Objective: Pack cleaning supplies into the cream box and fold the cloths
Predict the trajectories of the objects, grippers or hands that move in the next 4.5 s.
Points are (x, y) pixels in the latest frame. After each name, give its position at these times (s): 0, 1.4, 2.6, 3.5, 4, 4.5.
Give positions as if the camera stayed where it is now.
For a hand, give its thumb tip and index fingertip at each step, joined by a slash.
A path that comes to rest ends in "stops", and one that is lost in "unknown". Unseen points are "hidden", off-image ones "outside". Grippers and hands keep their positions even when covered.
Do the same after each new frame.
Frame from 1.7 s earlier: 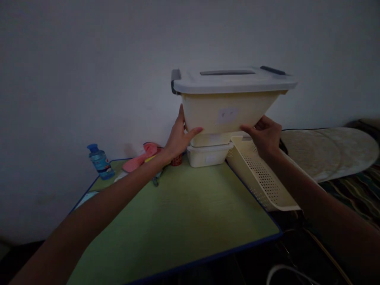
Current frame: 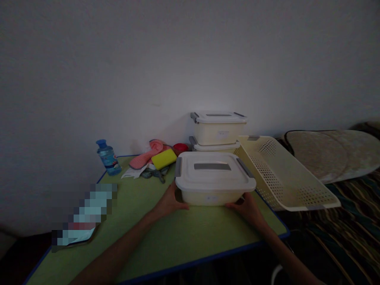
white box lid with grey handle: (214, 169) (213, 168) (213, 168) (216, 165) (213, 163) (213, 160)
left hand: (188, 207)/(185, 179) (185, 166)/(185, 159) (178, 165)/(180, 153) (185, 163)/(187, 149) (187, 158)/(178, 141) (185, 156)/(176, 140)
right hand: (227, 203)/(233, 189) (241, 163)/(235, 155) (241, 163)/(236, 155) (246, 161)/(241, 158) (245, 161)/(238, 158) (253, 162)/(242, 152)

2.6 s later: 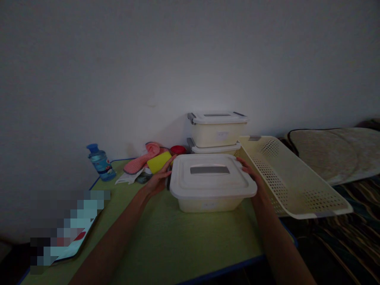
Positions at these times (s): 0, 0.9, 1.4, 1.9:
white box lid with grey handle: (211, 173) (215, 169) (211, 167) (210, 165)
left hand: (173, 170)/(176, 156) (179, 169)/(183, 152) (182, 163)/(173, 144) (180, 160)/(171, 143)
right hand: (242, 167)/(236, 158) (247, 164)/(241, 161) (246, 164)/(238, 160) (254, 166)/(243, 155)

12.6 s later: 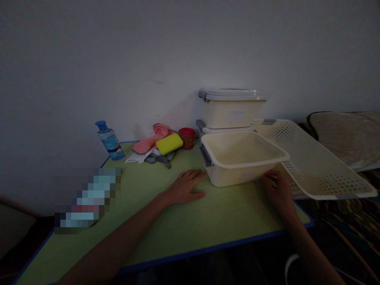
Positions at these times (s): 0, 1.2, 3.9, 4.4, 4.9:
pink cloth: (152, 139) (152, 139) hidden (147, 156) (150, 158)
grey cloth: (160, 159) (160, 159) (163, 164) (166, 181) (166, 184)
white glove: (138, 157) (138, 157) hidden (138, 169) (138, 169)
left hand: (206, 194)/(206, 173) (177, 160)/(177, 160) unknown
right hand: (262, 176)/(265, 175) (175, 179)/(171, 172) (168, 184)/(166, 178) (167, 191)/(174, 190) (167, 190)/(172, 190)

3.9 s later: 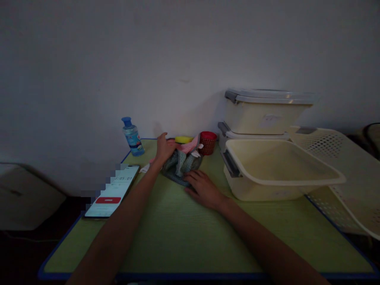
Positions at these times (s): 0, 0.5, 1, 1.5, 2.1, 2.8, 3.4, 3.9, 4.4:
pink cloth: hidden (165, 156) (168, 158) (157, 155) (180, 137) (177, 144) (179, 140) (171, 138) (169, 139)
grey cloth: (180, 166) (183, 185) (184, 187) (194, 179) (193, 179) (193, 177) (194, 176) (188, 173) (177, 157)
yellow sponge: (183, 140) (183, 140) (183, 140) (183, 140) (193, 153) (191, 146) stops
white glove: hidden hidden hidden (187, 160) (192, 127) (186, 145) (186, 143) (179, 118) (181, 137)
right hand: (185, 189)/(183, 182) (184, 196)/(191, 196) (184, 195)/(189, 195) (196, 184)/(197, 186) (196, 184)/(197, 186) (193, 182)/(194, 182) (193, 183)/(193, 182) (189, 179)/(189, 177) (178, 159)/(180, 158)

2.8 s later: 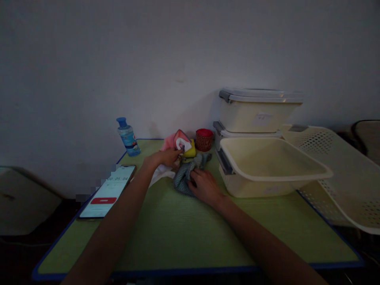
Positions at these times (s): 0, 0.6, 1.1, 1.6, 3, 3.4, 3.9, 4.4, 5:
pink cloth: (173, 143) (175, 140) (166, 138) (165, 139) (147, 123) (150, 126) (156, 130) (159, 133) (167, 142)
grey cloth: (188, 175) (189, 174) (182, 172) (170, 156) (162, 155) (162, 155) (162, 155) (162, 155) hidden
white glove: (182, 144) (182, 142) (173, 117) (176, 137) (180, 151) (180, 158) (177, 159) (177, 159) hidden
left hand: (177, 166)/(184, 150) (179, 154)/(178, 149) (158, 116)/(159, 106) (167, 130)/(169, 127) (125, 95)/(120, 98) (129, 94)/(127, 96) (149, 105)/(145, 104) (137, 98)/(137, 102) (119, 93)/(118, 98)
right hand: (189, 181)/(190, 180) (189, 181)/(189, 180) (185, 177)/(185, 175) (175, 159)/(176, 157) (174, 163)/(170, 157) (187, 154)/(185, 151) (171, 133)/(176, 123) (179, 130)/(175, 129) (196, 103)/(196, 111)

